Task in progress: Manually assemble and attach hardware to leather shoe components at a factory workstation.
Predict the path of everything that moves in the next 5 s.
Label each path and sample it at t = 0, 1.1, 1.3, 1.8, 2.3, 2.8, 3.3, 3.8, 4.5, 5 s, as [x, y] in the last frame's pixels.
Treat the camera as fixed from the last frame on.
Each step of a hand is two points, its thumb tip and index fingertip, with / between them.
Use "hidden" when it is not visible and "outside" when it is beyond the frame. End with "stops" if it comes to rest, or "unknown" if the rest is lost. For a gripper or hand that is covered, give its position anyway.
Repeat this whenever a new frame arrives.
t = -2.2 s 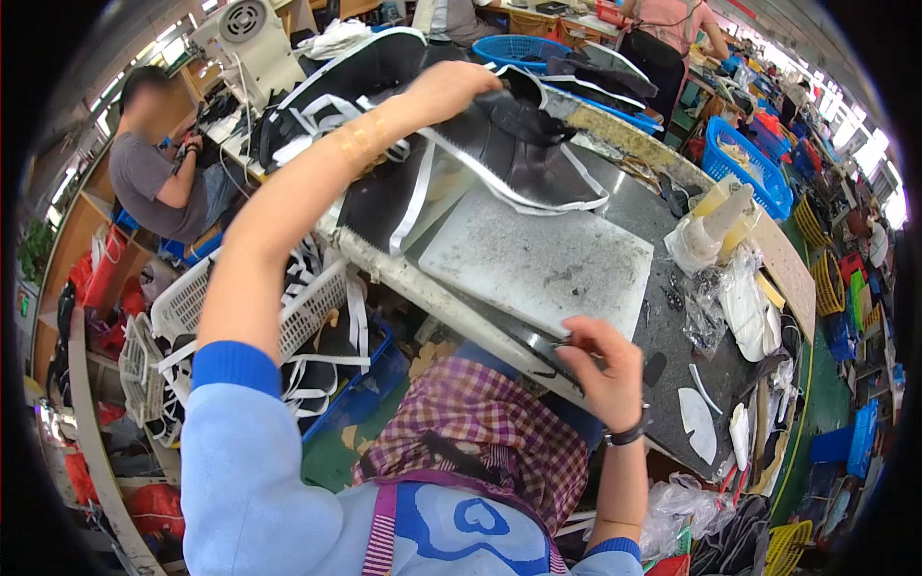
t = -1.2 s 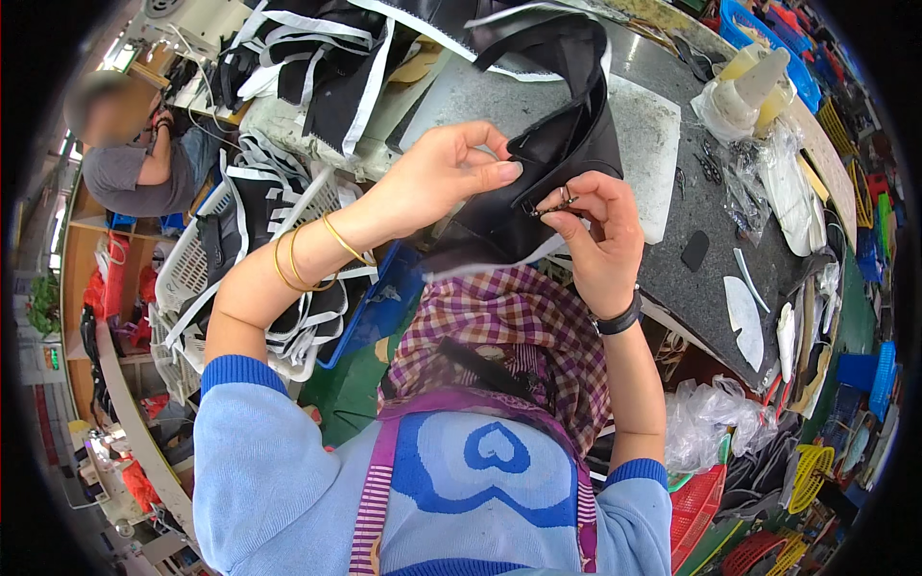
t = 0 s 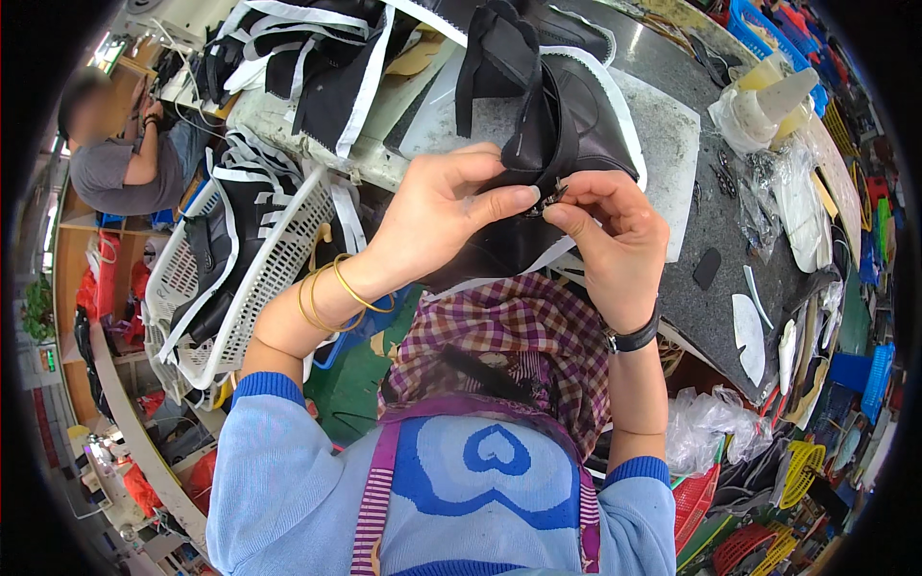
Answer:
black leather shoe upper with white trim: [547, 151] [520, 147] [511, 148] [504, 170] [616, 119] [665, 101] [653, 91] [567, 120] [565, 178] [590, 185]
small metal buckle with black tab: [549, 197] [549, 203] [534, 212] [548, 252] [564, 242] hidden hidden hidden hidden hidden
left hand: [523, 197]/[489, 201] [518, 227]/[525, 196] [515, 216]/[517, 191] [531, 240]/[542, 215] [541, 224]/[553, 217] [554, 217]/[562, 195] [550, 244]/[564, 211] [549, 256]/[557, 216] [513, 225]/[515, 202] [504, 233]/[519, 202]
right hand: [553, 211]/[563, 197] [550, 219]/[568, 168] [534, 227]/[548, 202] [556, 242]/[572, 190] [562, 239]/[589, 222] [573, 262]/[597, 229] [573, 258]/[597, 232] [564, 236]/[589, 225] [531, 229]/[557, 170] [527, 245]/[526, 215]

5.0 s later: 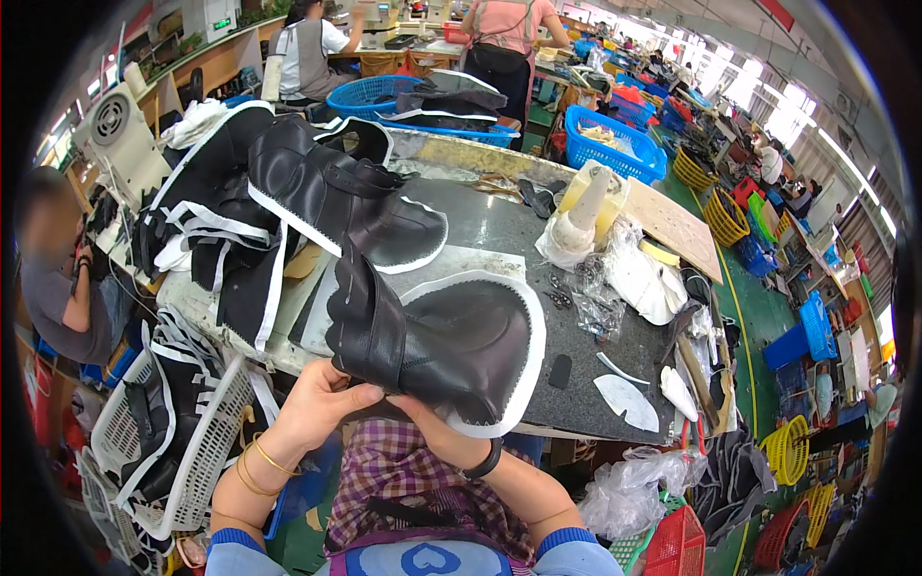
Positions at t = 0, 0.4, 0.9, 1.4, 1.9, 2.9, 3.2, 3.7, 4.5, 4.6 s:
black leather shoe upper with white trim: [429, 348] [418, 357] [428, 358] [427, 363] [434, 332] [438, 313] [435, 322] [280, 300] [180, 364] [178, 377]
left hand: [380, 394]/[386, 372] [388, 399]/[375, 375] [386, 410]/[385, 387] [371, 421]/[376, 386] [407, 409]/[364, 385] [409, 407]/[371, 382] [406, 398]/[371, 377] [297, 413]/[283, 370] [158, 374]/[146, 379] [164, 390]/[153, 402]
right hand: [397, 400]/[391, 380] [406, 399]/[403, 379] [392, 409]/[391, 384] [384, 421]/[372, 407] [408, 419]/[393, 398] [433, 384]/[437, 348] [431, 389]/[434, 345] [361, 395]/[353, 356] [576, 305]/[575, 297] [574, 300]/[572, 293]

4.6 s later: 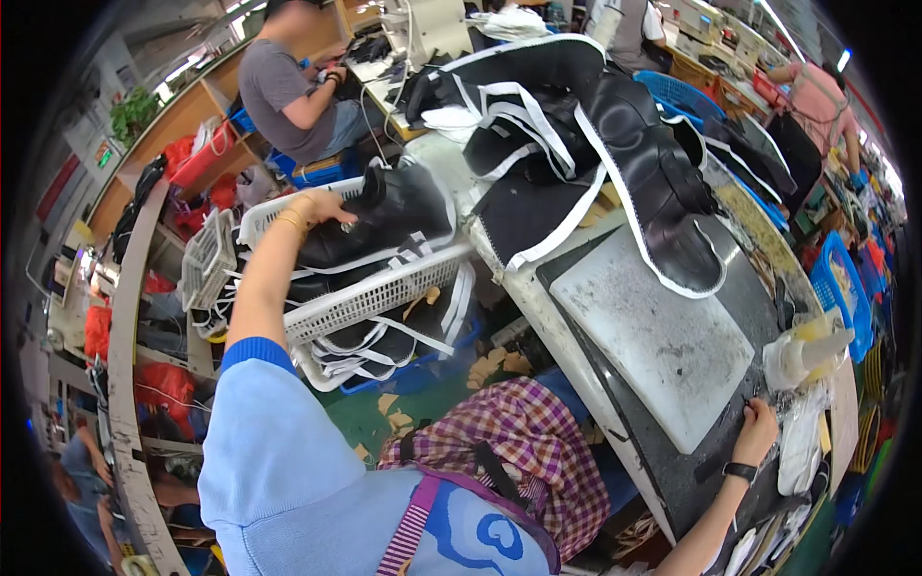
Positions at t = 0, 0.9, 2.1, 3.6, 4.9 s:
small metal buckle with black tab: [749, 408] [645, 428] [632, 421] [638, 403] [619, 388]
left hand: [357, 221]/[335, 223] [632, 418]/[634, 416] [608, 415]/[619, 409] [626, 399]/[635, 390] [581, 405]/[592, 379]
right hand: [753, 408]/[756, 402] [655, 421]/[663, 415] [622, 429]/[638, 428] [630, 415]/[642, 411] [604, 402]/[633, 373]

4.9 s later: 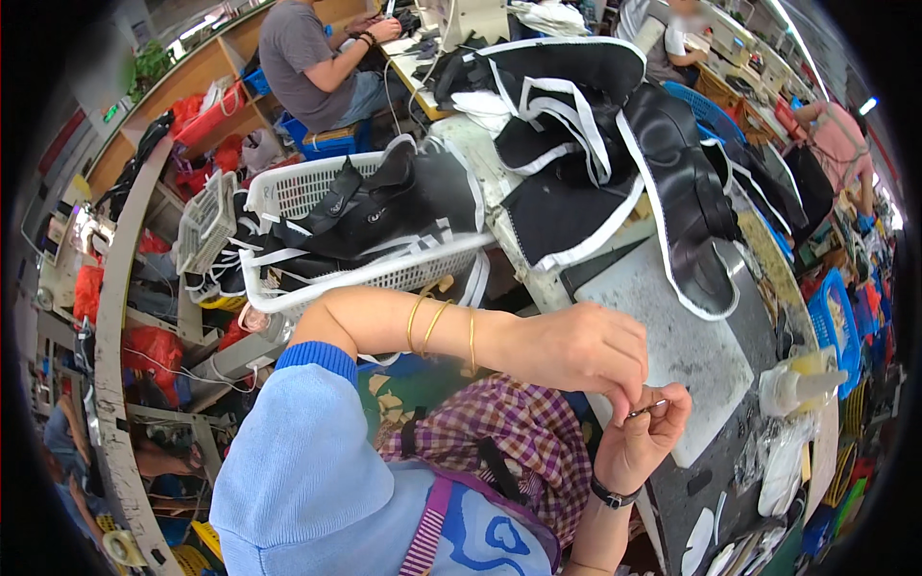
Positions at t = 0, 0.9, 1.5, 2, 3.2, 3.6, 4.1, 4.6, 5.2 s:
black leather shoe upper with white trim: [684, 194] [684, 194] [684, 194] [684, 194] [666, 355] [667, 356] [668, 350] [660, 348] [650, 341]
small metal buckle with black tab: [647, 409] [677, 379] [670, 383] [667, 387] [665, 385] [660, 382] [665, 378] [671, 382] [670, 392]
left hand: [613, 422]/[626, 398] [447, 73]/[447, 72] [458, 63]/[458, 59] [453, 88]/[460, 77] [669, 356]/[662, 347] [654, 367]/[655, 357] [648, 378]/[644, 362] [648, 383]/[649, 374] [642, 381]/[649, 368]
right hand: [630, 420]/[657, 394] [677, 381]/[692, 370] [669, 388]/[686, 377] [665, 392]/[684, 381] [659, 391]/[683, 382] [652, 390]/[671, 383] [663, 388]/[675, 384] [664, 391]/[675, 390] [667, 393]/[686, 386]

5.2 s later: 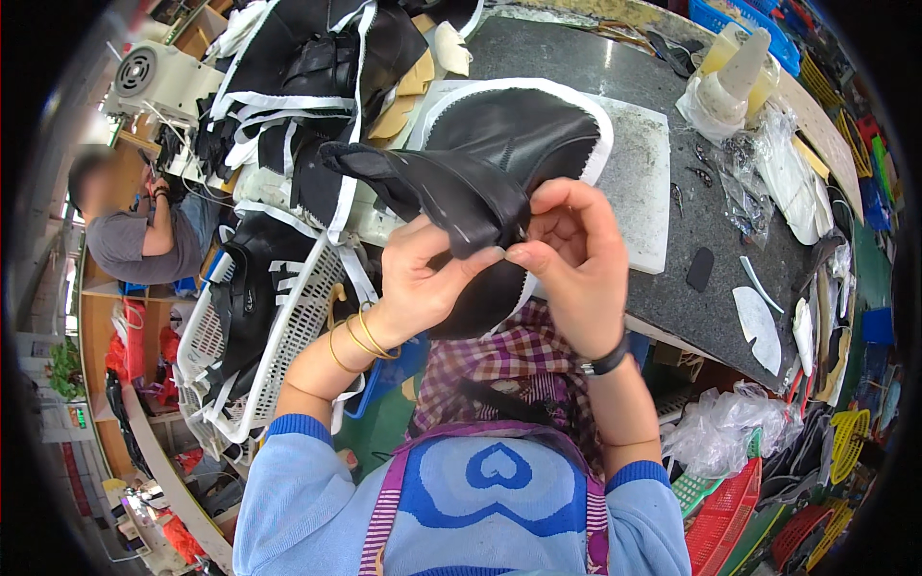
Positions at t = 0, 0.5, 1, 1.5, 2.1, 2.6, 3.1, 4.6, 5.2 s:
black leather shoe upper with white trim: [483, 194] [521, 162] [615, 106] [545, 143] [553, 227] [525, 208] [553, 201] [523, 199] [230, 187]
small metal buckle with black tab: [519, 238] [513, 262] hidden hidden hidden hidden hidden hidden hidden
left hand: [489, 248]/[483, 230] [490, 232]/[504, 245] [526, 261]/[535, 225] [524, 258]/[515, 238] [498, 271]/[516, 232] [478, 252]/[480, 247] [474, 274]/[462, 261] [474, 280]/[449, 233] [170, 232]/[150, 211]
right hand: [513, 243]/[537, 211] [519, 261]/[536, 244] [554, 248]/[568, 229] [536, 247]/[555, 236] [550, 292]/[551, 233] [490, 257]/[501, 213] [489, 276]/[483, 250] [489, 281]/[480, 247] [429, 229]/[422, 196]

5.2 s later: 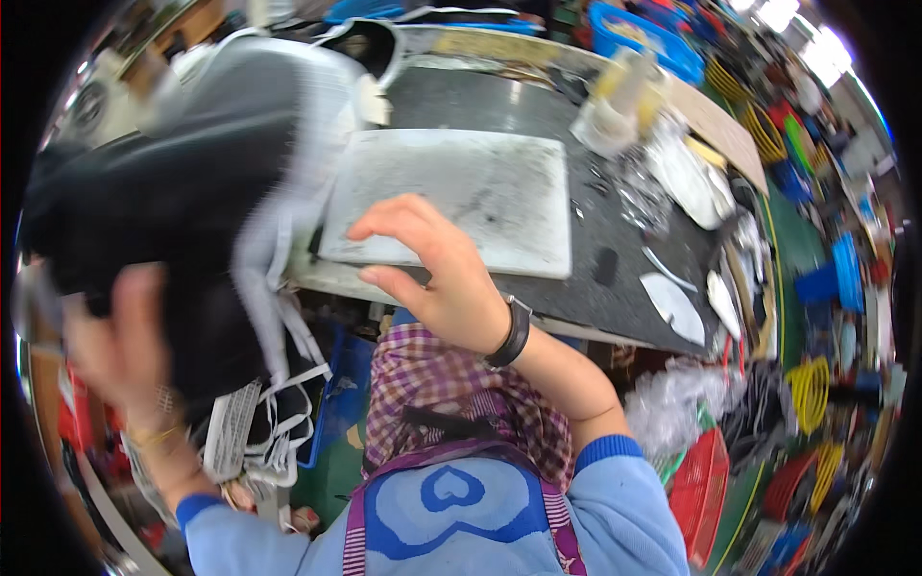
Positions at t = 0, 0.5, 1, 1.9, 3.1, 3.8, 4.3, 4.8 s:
black leather shoe upper with white trim: [187, 230] [193, 357] stops
small metal buckle with black tab: hidden [599, 191] [603, 190] [505, 317] [485, 327] [464, 286] [475, 264] [464, 281]
left hand: [132, 272]/[113, 250] [195, 389]/[182, 400] [376, 287]/[379, 274] [470, 343]/[477, 331] [463, 350]/[471, 325] [450, 302]/[453, 291] [458, 290]/[451, 270] [434, 328]/[448, 303]
right hand: [367, 262]/[360, 233] [605, 192]/[607, 187] [612, 197]/[614, 190] [510, 321]/[510, 307] [486, 325]/[487, 312] [470, 301]/[475, 285] [479, 278]/[469, 267] [466, 309]/[459, 295]

